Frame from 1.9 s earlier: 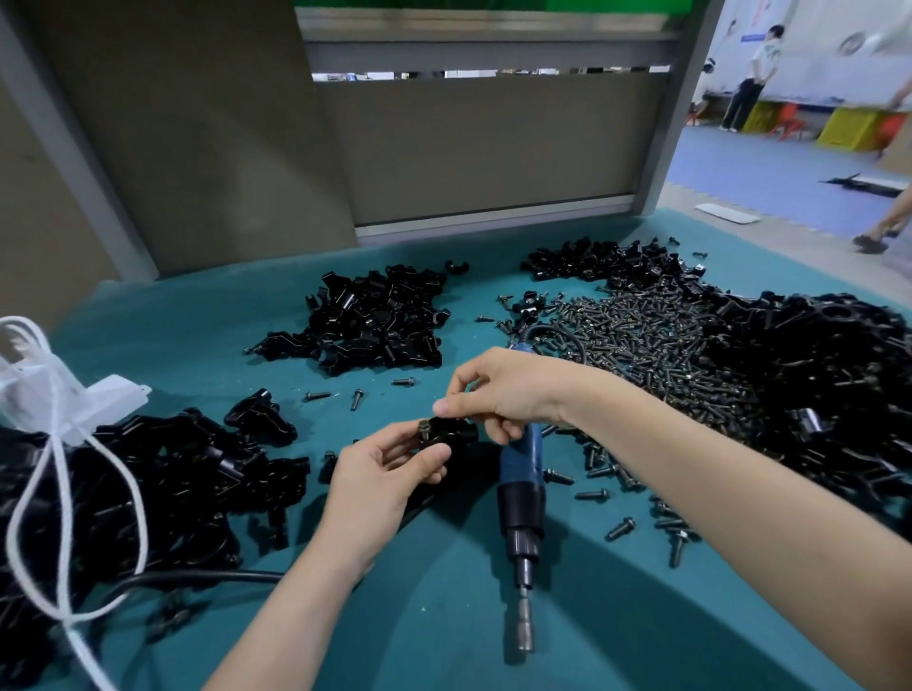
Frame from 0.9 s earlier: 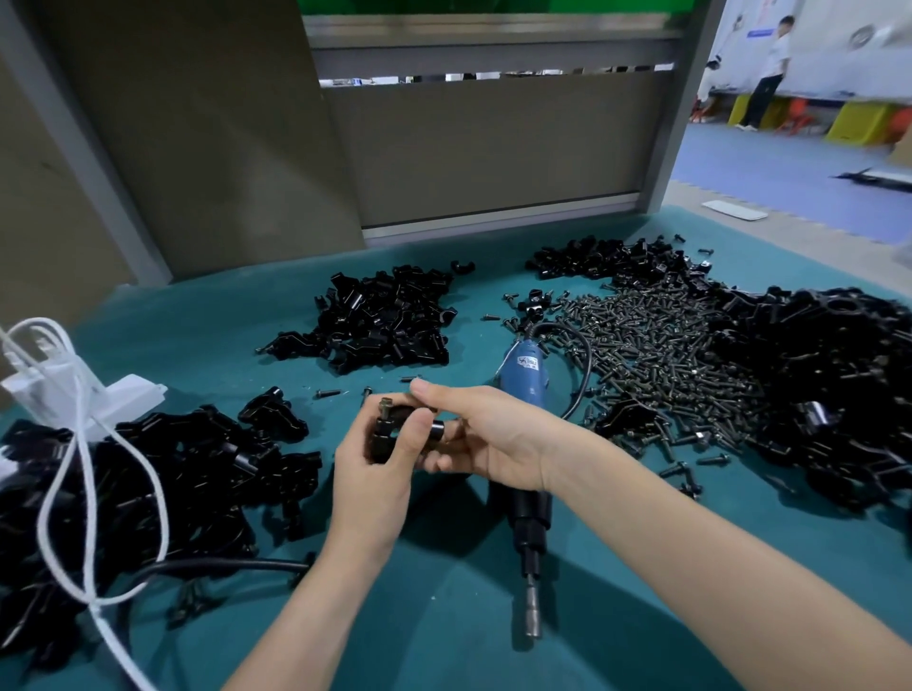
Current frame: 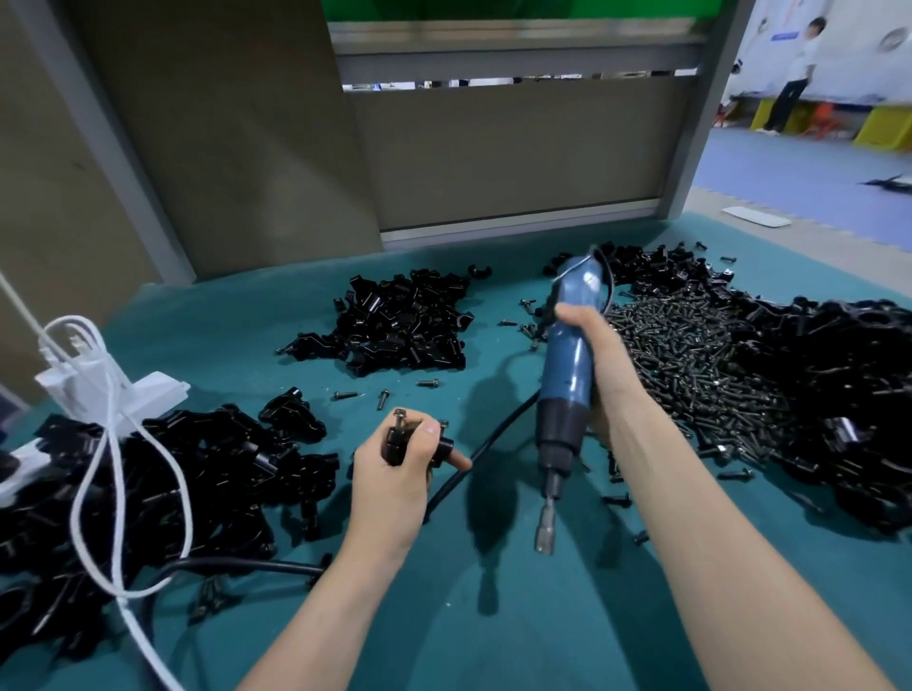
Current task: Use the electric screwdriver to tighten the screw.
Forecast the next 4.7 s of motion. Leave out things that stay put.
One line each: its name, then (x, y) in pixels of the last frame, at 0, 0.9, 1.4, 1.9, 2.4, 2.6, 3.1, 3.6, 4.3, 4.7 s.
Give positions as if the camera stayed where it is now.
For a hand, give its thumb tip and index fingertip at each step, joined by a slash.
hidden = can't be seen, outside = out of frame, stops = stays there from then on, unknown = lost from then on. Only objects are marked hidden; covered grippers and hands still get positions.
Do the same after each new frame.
blue electric screwdriver: (566, 392) (546, 334) (558, 324) (569, 321) (568, 321) (572, 322) (594, 323) (600, 321) (613, 316) (591, 309)
black plastic clamp: (413, 443) (416, 452) (424, 457) (442, 474) (443, 474) (439, 474) (442, 484) (444, 496) (426, 464) (433, 466)
left hand: (429, 416)/(431, 437) (450, 447)/(438, 465) (458, 455)/(454, 464) (476, 476)/(462, 490) (476, 478)/(464, 493) (467, 460)/(462, 485) (471, 449)/(473, 497) (474, 452)/(471, 507) (436, 434)/(450, 466) (451, 443)/(461, 474)
right hand: (546, 313)/(542, 330) (576, 264)/(557, 281) (591, 256)/(567, 268) (594, 253)/(585, 256) (589, 258)/(582, 255) (609, 252)/(590, 242) (640, 256)/(611, 230) (646, 255)/(615, 229) (662, 251)/(638, 239) (623, 238)/(604, 238)

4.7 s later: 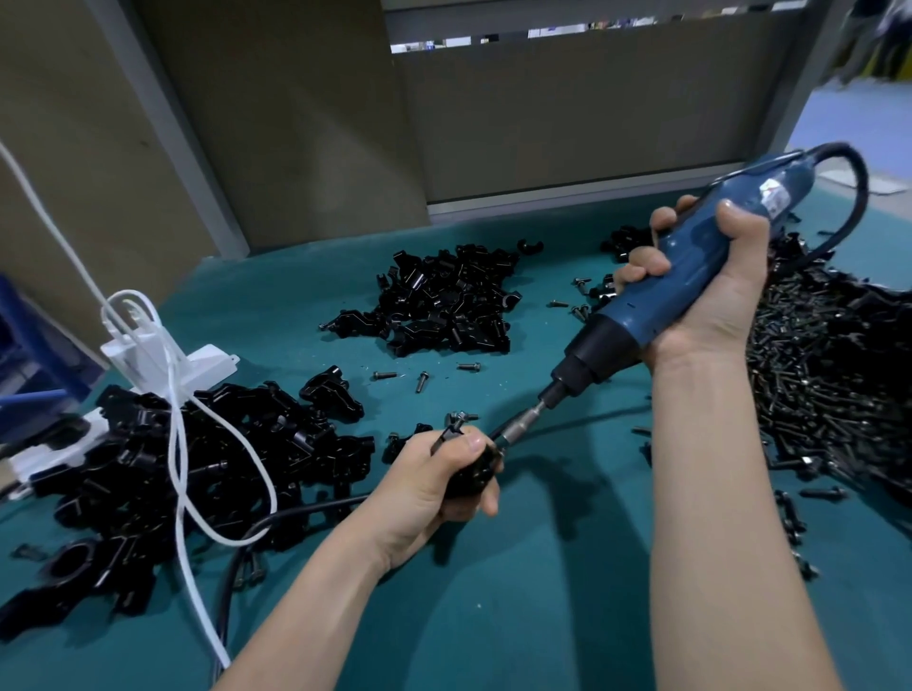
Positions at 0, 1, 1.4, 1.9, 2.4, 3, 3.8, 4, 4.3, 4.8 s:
blue electric screwdriver: (660, 296) (636, 294) (644, 291) (677, 300) (699, 310) (686, 300) (658, 290) (656, 290) (643, 301) (664, 306)
black plastic clamp: (469, 463) (462, 462) (458, 466) hidden hidden (471, 452) (480, 456) (479, 460) (478, 465) (496, 474)
left hand: (488, 440)/(499, 473) (481, 433)/(475, 462) (493, 425)/(493, 479) unknown
right hand: (705, 211)/(681, 211) (663, 205)/(646, 211) (717, 202)/(667, 179) (740, 211)/(692, 181) (766, 216)/(725, 187) (739, 224)/(713, 227) (688, 207)/(671, 217) (685, 207)/(667, 217) (673, 222)/(656, 231) (746, 231)/(696, 211)

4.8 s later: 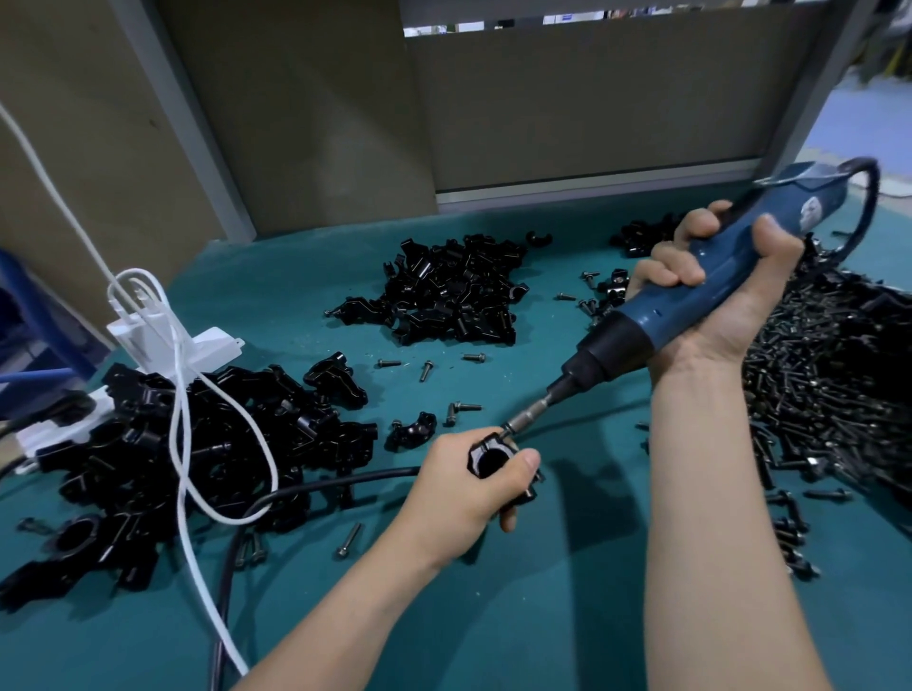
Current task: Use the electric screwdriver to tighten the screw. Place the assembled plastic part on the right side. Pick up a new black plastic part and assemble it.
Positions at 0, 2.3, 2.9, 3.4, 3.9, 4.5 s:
blue electric screwdriver: (677, 299) (571, 385) (564, 400) (580, 387) (609, 382) (609, 382)
black plastic clamp: hidden hidden hidden hidden (632, 243) (500, 420)
left hand: (540, 460)/(526, 486) (686, 200)/(677, 188) (556, 235)/(561, 247) (639, 252)/(634, 247) (630, 218)/(641, 236) (473, 438)/(484, 401)
right hand: (765, 225)/(713, 203) (595, 306)/(605, 303) (600, 332)/(656, 305) (630, 328)/(650, 302) (623, 268)/(653, 194) (527, 400)/(518, 384)

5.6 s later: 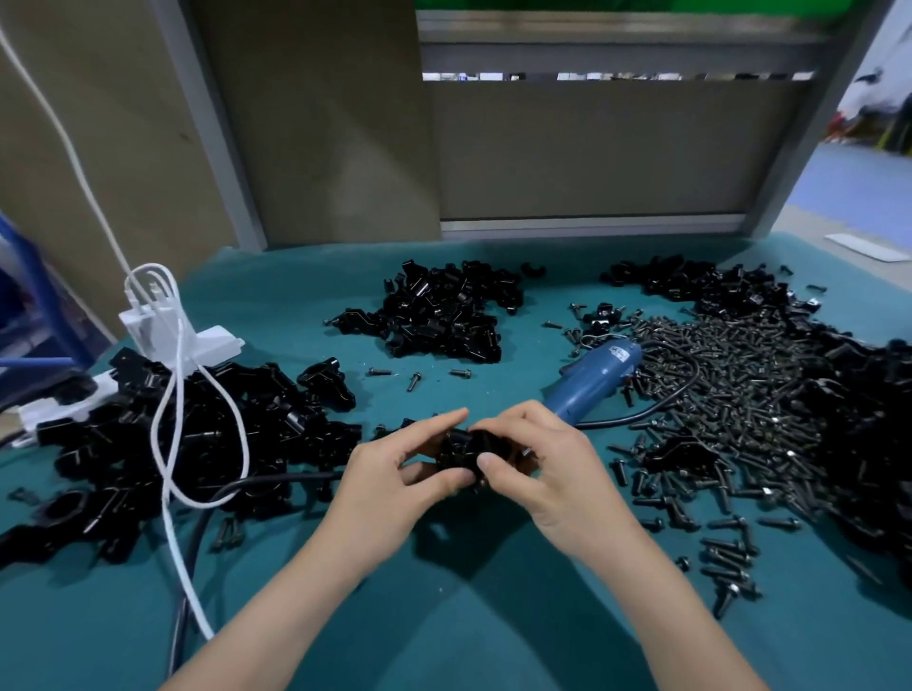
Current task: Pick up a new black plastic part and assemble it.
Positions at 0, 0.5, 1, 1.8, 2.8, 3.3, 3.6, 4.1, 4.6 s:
black plastic clamp: (467, 452) (468, 459) (461, 462) (458, 460) (456, 459) (452, 463) (454, 469) (447, 463) (459, 467)
small metal screw: hidden hidden hidden hidden (706, 394) hidden hidden hidden (437, 446)
left hand: (464, 477)/(469, 414) (464, 487)/(467, 443) (456, 492)/(461, 462) (457, 483)/(464, 454) (461, 483)/(461, 456) (465, 481)/(461, 457) (462, 479)/(459, 459) (455, 479)/(455, 458) (458, 484)/(466, 460)
right hand: (474, 452)/(461, 428) (461, 472)/(454, 436) (461, 475)/(457, 437) (615, 428)/(605, 412) (704, 401)/(710, 396) (435, 437)/(438, 439) (444, 434)/(455, 436) (411, 450)/(448, 434) (431, 446)/(455, 445)

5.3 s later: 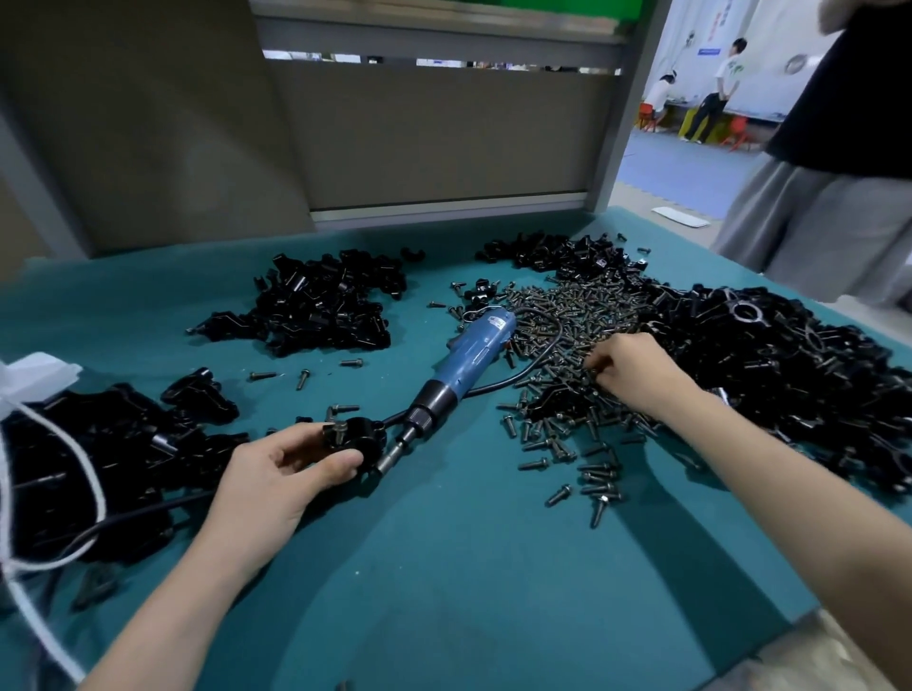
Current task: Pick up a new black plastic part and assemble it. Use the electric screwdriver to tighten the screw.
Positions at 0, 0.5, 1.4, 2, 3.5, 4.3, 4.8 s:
blue electric screwdriver: (455, 376) (455, 376) (455, 376) (455, 376) (455, 376) (449, 375) (466, 322)
black plastic clamp: (356, 439) (350, 441) (353, 440) (353, 440) (346, 425) (279, 442) (274, 444)
small metal screw: hidden hidden hidden (393, 408) (366, 400) hidden hidden
left hand: (361, 460)/(361, 431) (352, 458)/(356, 428) (356, 458)/(357, 431) (357, 458)/(359, 430) (361, 437)/(345, 417) (320, 415)/(311, 420) (324, 424)/(310, 436)
right hand: (609, 372)/(589, 366) (599, 369)/(589, 368) (589, 387)/(573, 375) (389, 384)/(387, 383) (351, 386)/(352, 413) (447, 342)/(500, 340) (462, 288)/(461, 309)

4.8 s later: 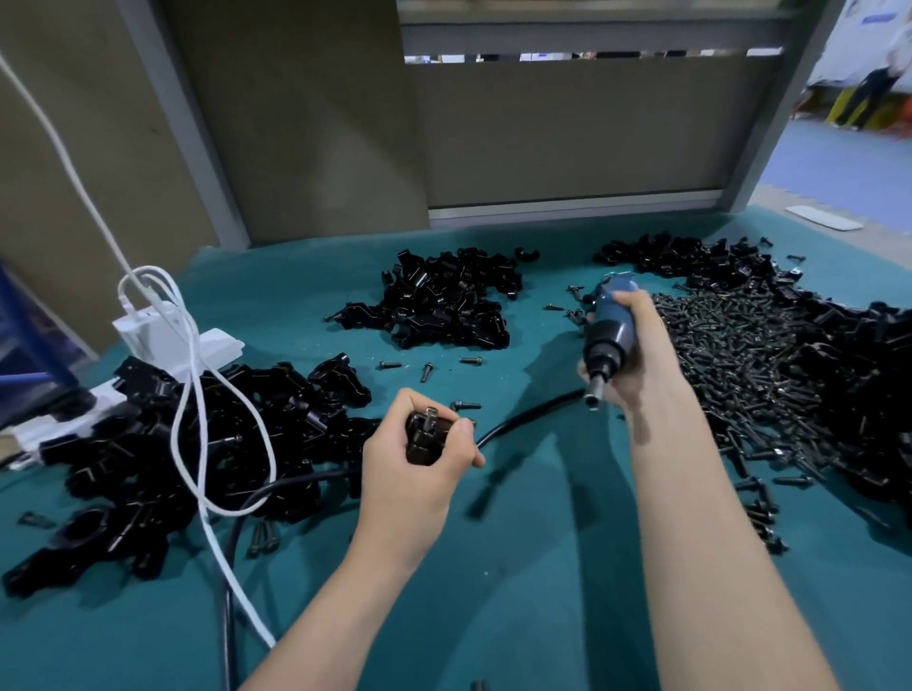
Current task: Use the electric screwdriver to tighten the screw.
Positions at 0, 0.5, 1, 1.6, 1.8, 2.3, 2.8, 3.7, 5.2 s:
blue electric screwdriver: (608, 331) (598, 294) (572, 291) (568, 283) (573, 276) (601, 286) (629, 271) (590, 279) (565, 284)
black plastic clamp: (426, 436) (448, 448) (448, 449) (449, 449) (473, 479) (460, 469) (446, 459) (447, 467) (436, 464)
left hand: (474, 423)/(457, 433) (484, 455)/(463, 456) (484, 450)/(465, 458) (482, 452)/(464, 461) (495, 444)/(488, 460) unknown
right hand: (601, 294)/(593, 315) (607, 227)/(584, 244) (546, 244)/(548, 242) (542, 242)/(542, 241) (553, 233)/(557, 229) (619, 237)/(602, 195) (653, 206)/(626, 205) (582, 221)/(574, 221) (553, 236)/(547, 235)

